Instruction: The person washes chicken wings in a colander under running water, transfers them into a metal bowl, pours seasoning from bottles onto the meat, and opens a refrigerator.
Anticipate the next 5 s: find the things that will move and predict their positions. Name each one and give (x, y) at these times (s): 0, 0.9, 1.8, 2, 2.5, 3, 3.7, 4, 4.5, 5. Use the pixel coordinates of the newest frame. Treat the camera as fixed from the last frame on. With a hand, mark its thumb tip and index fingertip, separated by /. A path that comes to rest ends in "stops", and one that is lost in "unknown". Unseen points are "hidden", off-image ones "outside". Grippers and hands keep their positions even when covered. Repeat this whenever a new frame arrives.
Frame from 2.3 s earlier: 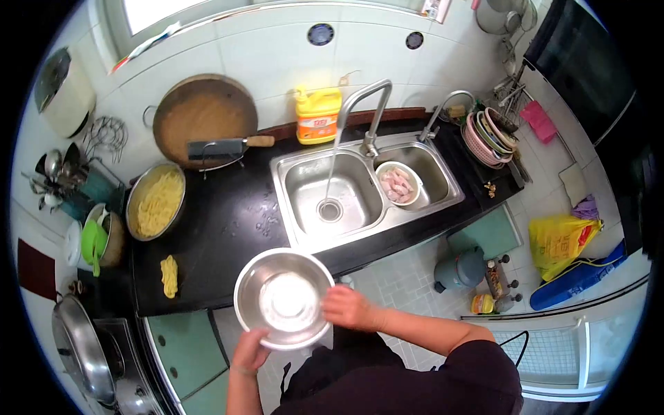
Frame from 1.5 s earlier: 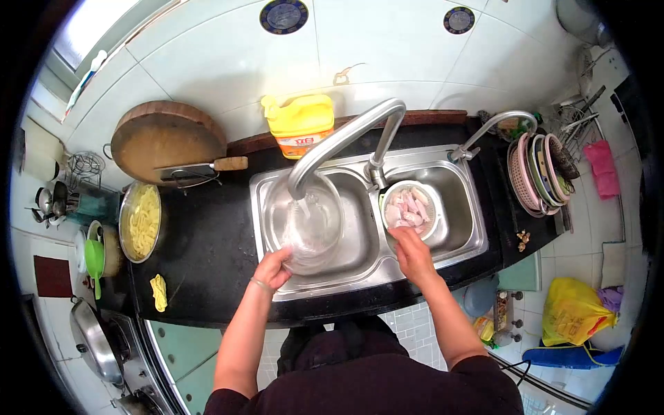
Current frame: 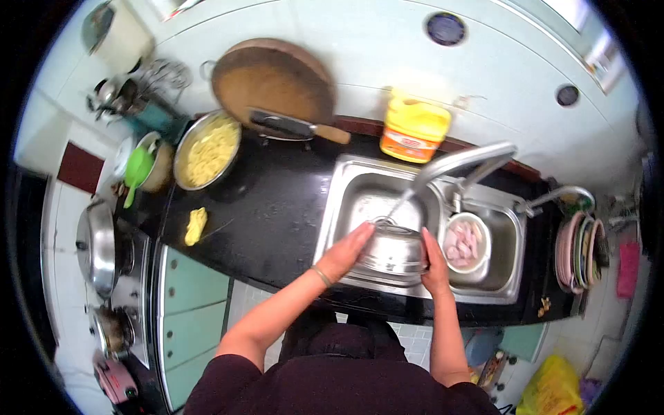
stainless steel bowl: (391, 254) (402, 257) (418, 260) (416, 258) (468, 271) (501, 298) (401, 242) (388, 226) (383, 230) (364, 249)
yellow dishcloth: (195, 225) (196, 226) (318, 187) (304, 248) (393, 291) (451, 294) (270, 230) (256, 227) stops
left hand: (365, 251)/(371, 225) (173, 221)/(175, 215) (336, 206)/(334, 179) (312, 276)/(318, 250) (398, 319)/(414, 306) (451, 321)/(465, 309) (253, 239)/(253, 223) (313, 243)/(309, 230) (364, 247)/(367, 241) (331, 252)/(331, 234)
right hand: (422, 254)/(428, 229) (422, 276)/(433, 260) (440, 283)/(449, 266) (441, 275)/(451, 260) (485, 293)/(491, 287) (511, 323)/(511, 322) (420, 267)/(416, 261) (401, 252)/(399, 249) (424, 261)/(417, 257) (439, 267)/(435, 265)

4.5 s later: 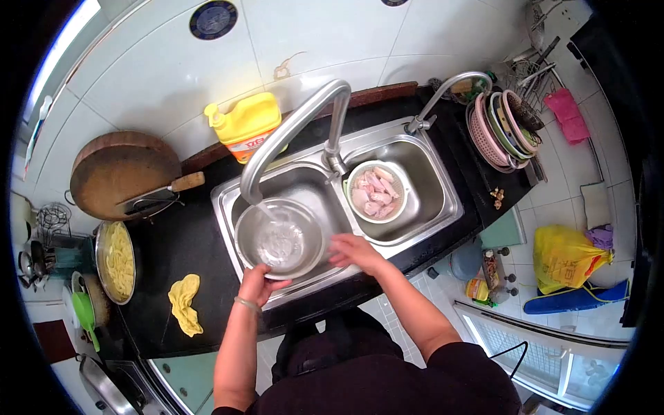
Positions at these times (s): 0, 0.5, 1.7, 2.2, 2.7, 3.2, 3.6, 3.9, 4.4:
stainless steel bowl: (278, 240) (268, 270) (241, 291) (267, 287) (308, 273) (300, 280) (276, 281) (216, 280) (209, 278)
handful of raw chicken wings: hidden hidden (366, 183) (398, 191) (362, 240) (298, 276) (281, 275) (223, 275) (216, 273)
left hand: (269, 267)/(272, 257) (244, 291)/(228, 279) (253, 324)/(253, 313) (266, 320)/(262, 308) (295, 308)/(291, 293) (293, 314)/(288, 297) (274, 315)/(268, 301) (232, 312)/(228, 302) (227, 307)/(223, 296)
right hand: (333, 243)/(328, 241) (357, 235)/(353, 235) (360, 194)/(372, 178) (399, 187)/(399, 177) (361, 241)/(355, 214) (376, 207)/(377, 201) (372, 206)/(374, 205) (402, 182)/(401, 185) (381, 196)/(385, 174)

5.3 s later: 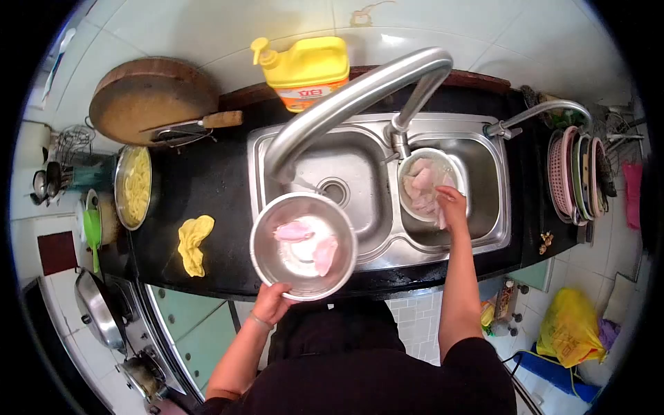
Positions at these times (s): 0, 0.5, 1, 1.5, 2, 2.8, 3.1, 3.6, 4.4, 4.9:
stainless steel bowl: (304, 246) (331, 252) (300, 260) (294, 257) (293, 257) (306, 250) (302, 253) (295, 254) (303, 250) (296, 252)
handful of raw chicken wings: (308, 243) (322, 234) (295, 238) (286, 237) (287, 237) hidden hidden hidden hidden hidden
handful of raw chicken wings: (436, 205) (341, 259) (315, 258) (308, 255) (307, 257) hidden hidden hidden hidden hidden
handful of raw chicken wings: hidden (428, 183) (426, 176) (427, 184) (458, 196) (307, 257) (297, 259) (292, 259) (295, 260) hidden
handful of raw chicken wings: hidden hidden hidden hidden (420, 180) (420, 180) (420, 180) (414, 183) (366, 243) (292, 266)
left hand: (289, 284)/(290, 267) (309, 289)/(311, 272) (286, 296)/(283, 276) (284, 296)/(283, 276) (280, 296)/(279, 275) (291, 290)/(293, 271) (287, 291)/(288, 273) (286, 294)/(287, 275) (290, 290)/(292, 269) (285, 290)/(287, 268)
right hand: (437, 197)/(436, 188) (332, 277)/(327, 242) (417, 184)/(440, 164) (423, 186)/(429, 170) (480, 196)/(470, 169) (323, 264)/(319, 225) (425, 181)/(445, 163) (408, 191)/(414, 176) (355, 261)/(356, 237) (292, 238)/(290, 229)

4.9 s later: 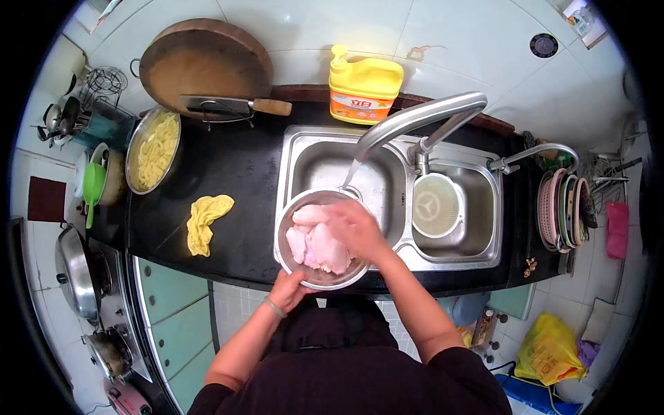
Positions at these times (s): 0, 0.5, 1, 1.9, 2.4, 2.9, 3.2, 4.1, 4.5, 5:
stainless steel bowl: (323, 240) (332, 216) (359, 176) (338, 200) (329, 209) (328, 212) (327, 212) (334, 207) (338, 205) (340, 209)
pale green plastic colander: (435, 205) (435, 205) (435, 205) (434, 205) (480, 214) (503, 222) (462, 238) (568, 214) (598, 204) (598, 204)
handful of raw chicken wings: (330, 245) (340, 223) (364, 188) (350, 203) hidden hidden hidden hidden hidden hidden
left hand: (308, 274)/(310, 255) (317, 252)/(318, 228) (342, 215)/(347, 193) (323, 240)/(322, 216) (313, 247)/(313, 225) (310, 251)/(312, 230) (309, 244)/(309, 233) unknown
right hand: (333, 220)/(332, 212) (340, 183)/(329, 177) (420, 182)/(414, 173) (438, 224)/(440, 223) (490, 240)/(505, 232) (513, 250)/(525, 242) (484, 262)/(493, 241) unknown

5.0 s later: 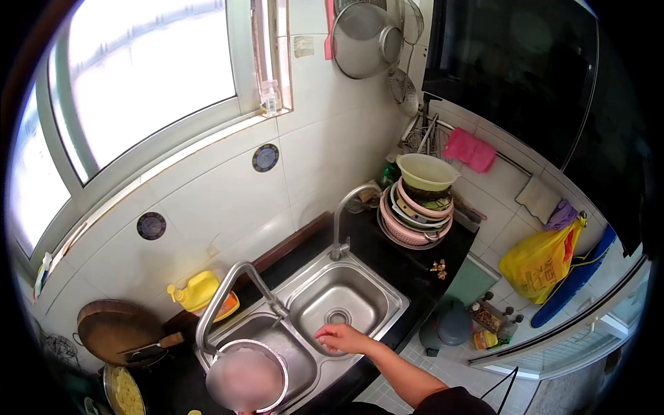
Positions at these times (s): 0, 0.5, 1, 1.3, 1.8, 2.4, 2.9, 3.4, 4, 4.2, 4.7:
stainless steel bowl: (249, 378) (248, 381) (240, 382) (239, 382) (244, 383) (243, 383) (245, 386) (245, 391) stops
left hand: (252, 400)/(253, 394) (250, 405)/(249, 396) (245, 408)/(245, 400) (244, 409)/(242, 400) (248, 410)/(244, 401) (248, 414)/(247, 404) (250, 413)/(244, 402) outside/(246, 405) outside/(248, 410) stops
right hand: (320, 338)/(315, 336) (312, 348)/(308, 347) (317, 349)/(312, 347) (314, 348)/(310, 347) (314, 345)/(310, 345) (311, 343)/(308, 343) (312, 343)/(307, 342) (302, 345)/(298, 345) (277, 335)/(276, 338) (266, 324)/(265, 324) (265, 356)/(257, 345)

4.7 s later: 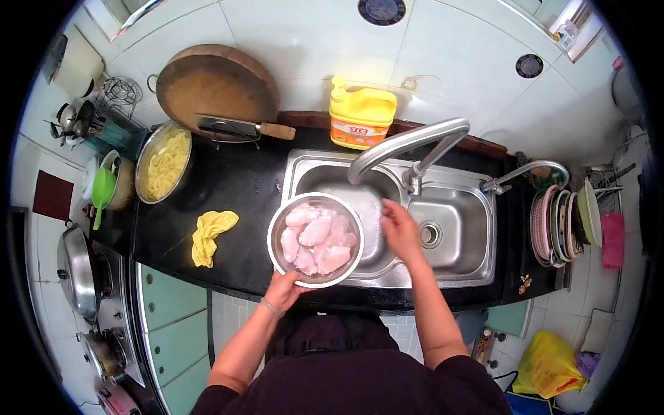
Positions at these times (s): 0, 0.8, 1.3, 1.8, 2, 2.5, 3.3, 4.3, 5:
left hand: (302, 276)/(304, 256) (309, 274)/(309, 252) (301, 271)/(304, 253) (304, 270)/(304, 250) (303, 270)/(303, 248) (299, 269)/(297, 249) (295, 267)/(281, 241) (298, 276)/(284, 247) (310, 279)/(302, 248)
right hand: (379, 221)/(380, 204) (327, 264)/(321, 245) (343, 257)/(349, 222) (313, 266)/(325, 220) (314, 268)/(320, 224) (337, 254)/(352, 221) (299, 255)/(325, 211) (291, 253)/(325, 214) (301, 245)/(342, 216)

